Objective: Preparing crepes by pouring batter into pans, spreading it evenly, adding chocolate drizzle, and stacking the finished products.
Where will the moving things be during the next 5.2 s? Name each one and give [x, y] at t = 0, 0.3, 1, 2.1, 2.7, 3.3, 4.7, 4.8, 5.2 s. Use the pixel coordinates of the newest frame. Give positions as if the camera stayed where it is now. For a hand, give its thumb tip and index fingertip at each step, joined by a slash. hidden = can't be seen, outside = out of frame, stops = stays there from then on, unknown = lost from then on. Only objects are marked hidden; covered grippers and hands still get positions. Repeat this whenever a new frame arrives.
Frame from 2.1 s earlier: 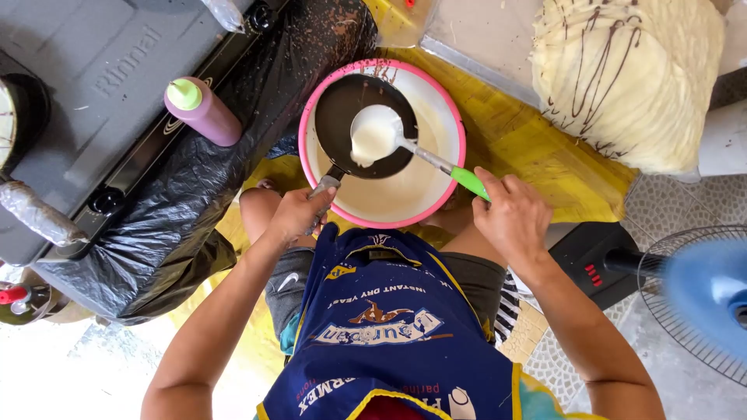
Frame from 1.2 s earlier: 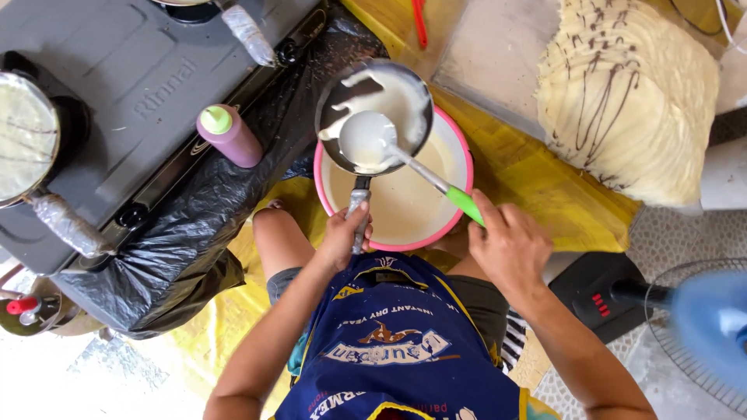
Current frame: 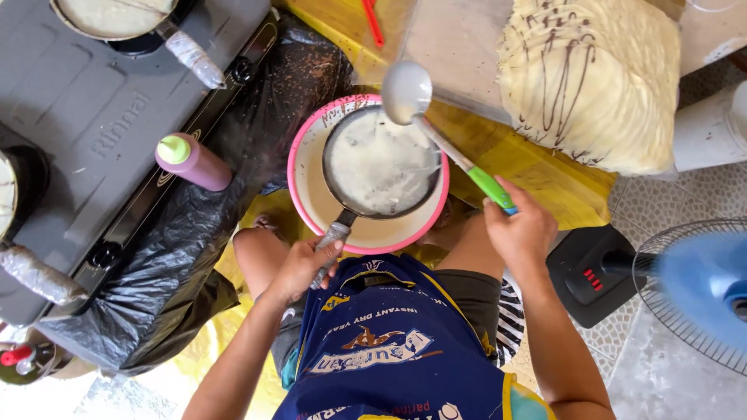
black frying pan with wrapped handle: [382, 161] [341, 164] [383, 174] [369, 167] [368, 161] [361, 168] [325, 151] [277, 127] outside
black frying pan with wrapped handle: [5, 196] [5, 196] [5, 196] [5, 196] [5, 196] [5, 196] outside outside outside
ladle with green handle: [446, 145] [439, 179] [407, 164] [410, 143] [418, 148] [424, 208] hidden hidden [424, 243]
left hand: [343, 241]/[340, 256] [313, 237]/[291, 249] [347, 243]/[346, 258] [339, 239]/[333, 253] [340, 236]/[334, 250] [304, 243]/[294, 250] [253, 246]/[252, 259] [235, 244]/[238, 259] [48, 253]/[74, 256]
right hand: [488, 202]/[499, 179] [473, 218]/[479, 200] [441, 208]/[446, 183] [456, 203]/[449, 178] [460, 210]/[460, 185] [451, 236]/[455, 220] [11, 259]/[38, 275] outside [169, 140]/[150, 162]

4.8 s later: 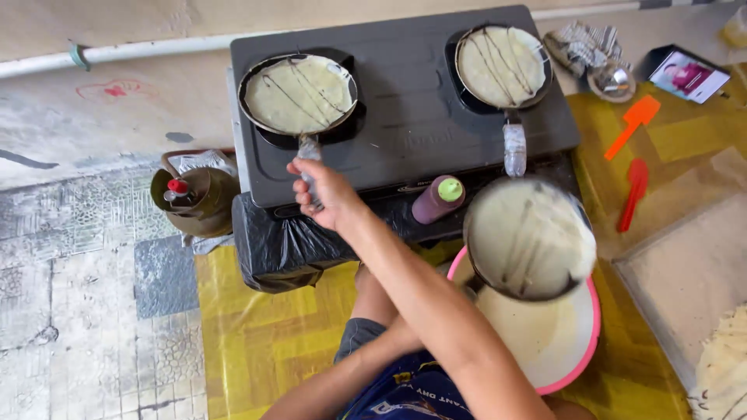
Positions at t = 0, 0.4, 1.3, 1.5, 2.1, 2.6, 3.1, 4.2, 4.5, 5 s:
black frying pan with wrapped handle: [529, 239] [311, 104] hidden hidden hidden [298, 113] stops
black frying pan with wrapped handle: [298, 94] [483, 104] outside outside outside [520, 213] [396, 243] [467, 242] [402, 215] [515, 249]
purple squeeze bottle with green cap: [438, 199] [438, 199] [438, 199] [438, 199] [438, 199] [460, 219] [487, 243] [558, 260] [446, 204] [426, 200]
left hand: [421, 283]/[410, 293] [320, 183]/[322, 193] [366, 270]/[376, 293] [382, 275]/[391, 298] [544, 356]/[544, 352] [425, 330]/[419, 316] [352, 337]/[345, 354] [393, 334]/[378, 357] [343, 336]/[334, 358] [411, 349]/[399, 367]
right hand: [295, 159]/[288, 167] [549, 240]/[502, 229] outside outside outside [462, 278]/[457, 296] [460, 254]/[505, 218] [531, 269]/[569, 249] [428, 217]/[457, 195] [628, 217]/[627, 205]

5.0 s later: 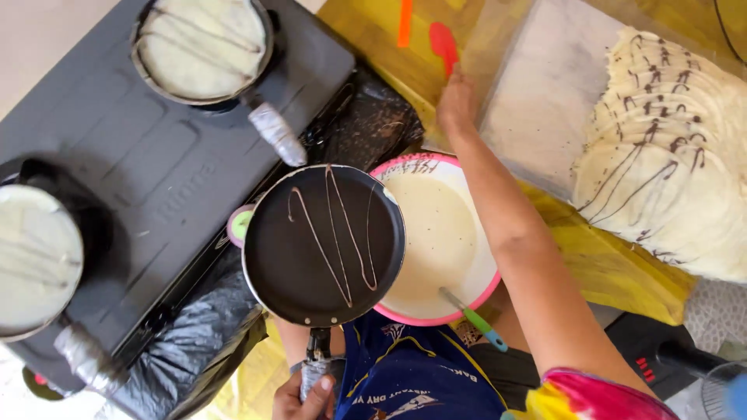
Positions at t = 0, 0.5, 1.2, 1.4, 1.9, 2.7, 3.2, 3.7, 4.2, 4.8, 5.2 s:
black frying pan with wrapped handle: [323, 245] [559, 270] outside outside outside [355, 274] [376, 291] [409, 275] [402, 267] [394, 234] [453, 297]
ladle with green handle: [470, 317] [470, 317] [470, 317] [470, 317] [470, 317] [470, 317] [466, 295] [507, 296] [488, 298] [489, 322] [491, 290]
red spatula: [446, 52] [623, 270] outside outside outside [439, 77] [443, 98] [447, 120] [452, 142] stops
left hand: [329, 376]/[331, 396] [456, 338]/[435, 355] outside outside outside [347, 368]/[352, 386] [359, 356]/[351, 394] [361, 326]/[340, 335] [368, 312]/[366, 332] [388, 319]/[393, 330] [406, 317]/[401, 337]
right hand: [461, 78]/[456, 63] [617, 291]/[618, 269] outside outside outside [443, 115]/[454, 82] [474, 296]/[482, 290] [568, 325]/[560, 304] [561, 335]/[541, 315] [580, 368]/[553, 345] [546, 341]/[540, 314]

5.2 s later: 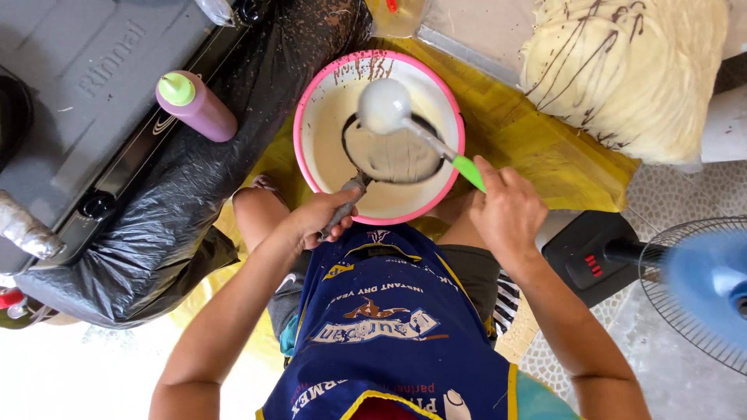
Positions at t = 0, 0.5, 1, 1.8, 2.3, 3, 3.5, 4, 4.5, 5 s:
black frying pan with wrapped handle: [393, 147] [413, 139] [409, 140] [376, 149] [346, 135] outside outside stops
ladle with green handle: [430, 138] [479, 135] [485, 131] [423, 202] [441, 212] stops
left hand: [357, 189]/[355, 213] [365, 220]/[359, 235] [355, 219]/[350, 234] [309, 219]/[304, 222] [339, 211]/[339, 227] outside/[206, 0] [174, 10]/[217, 41] [287, 153]/[322, 165] [344, 173]/[360, 187] [410, 150]/[378, 113]
right hand: [484, 190]/[478, 163] [525, 204]/[525, 171] [523, 198]/[531, 169] [445, 223]/[436, 207] outside/[253, 12] outside [571, 15]/[572, 10] [642, 4]/outside outside [422, 102]/[398, 120]

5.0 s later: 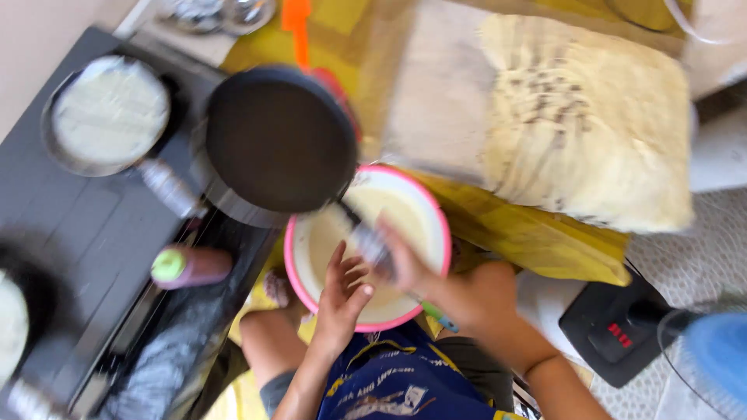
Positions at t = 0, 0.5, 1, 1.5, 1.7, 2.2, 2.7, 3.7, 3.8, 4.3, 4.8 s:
black frying pan with wrapped handle: [275, 145] [97, 361] [290, 295] [329, 290] [286, 290] [105, 378] [308, 285] [302, 247] [303, 247] [301, 224] [357, 274]
ladle with green handle: [437, 315] [437, 315] [437, 315] [437, 315] [437, 315] [430, 297] [423, 280] [377, 256] [372, 249] [356, 295] [391, 272]
purple squeeze bottle with green cap: [191, 266] [197, 260] [354, 322] [399, 305] [357, 275] [199, 258] [190, 256] stops
left hand: [368, 287]/[342, 244] outside [312, 380]/[315, 394] [342, 369]/[344, 382] [303, 379]/[312, 391] outside [314, 365]/[308, 386] [298, 312]/[303, 329] [294, 319]/[303, 335] [333, 320]/[339, 330] [337, 315]/[335, 334]
right hand: [384, 221]/[366, 239] [195, 296]/[209, 223] [348, 352]/[339, 300] [393, 326]/[397, 277] [335, 291]/[354, 234] [204, 283]/[209, 229] [455, 281]/[462, 283] [460, 284]/[441, 263] [455, 279]/[438, 258] [456, 323]/[432, 304] [449, 306]/[447, 277]

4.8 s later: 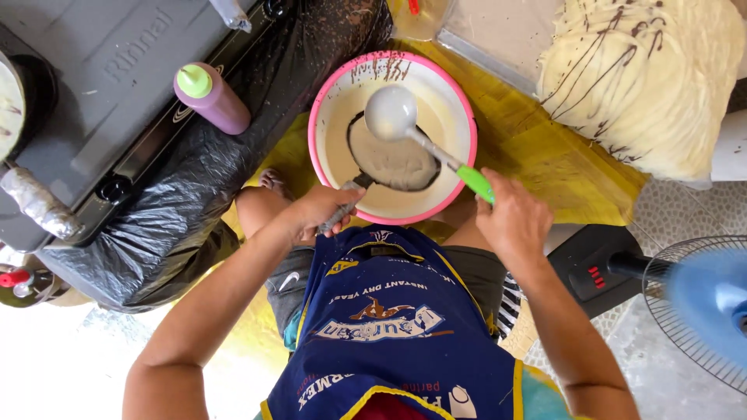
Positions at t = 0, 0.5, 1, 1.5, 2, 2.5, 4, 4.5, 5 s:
black frying pan with wrapped handle: [7, 107] [7, 107] [7, 107] [7, 107] [7, 107] [7, 107] [464, 22] outside outside
black frying pan with wrapped handle: [393, 150] [409, 136] [424, 135] [411, 151] [401, 144] [386, 135] outside hidden hidden
ladle with green handle: [434, 149] [471, 132] [459, 139] [474, 123] [433, 194] [438, 206] [449, 206] stops
left hand: [362, 191]/[354, 212] [374, 226]/[371, 238] [379, 234]/[375, 244] [360, 229]/[355, 243] [329, 213]/[313, 222] [327, 206]/[320, 208] [69, 216]/[60, 215] unknown
right hand: [480, 197]/[484, 170] [521, 196]/[529, 168] [512, 198]/[516, 174] [513, 187]/[528, 162] [458, 219]/[457, 204] [440, 224]/[446, 205] [528, 139]/[490, 126] [634, 38]/outside [650, 6]/outside

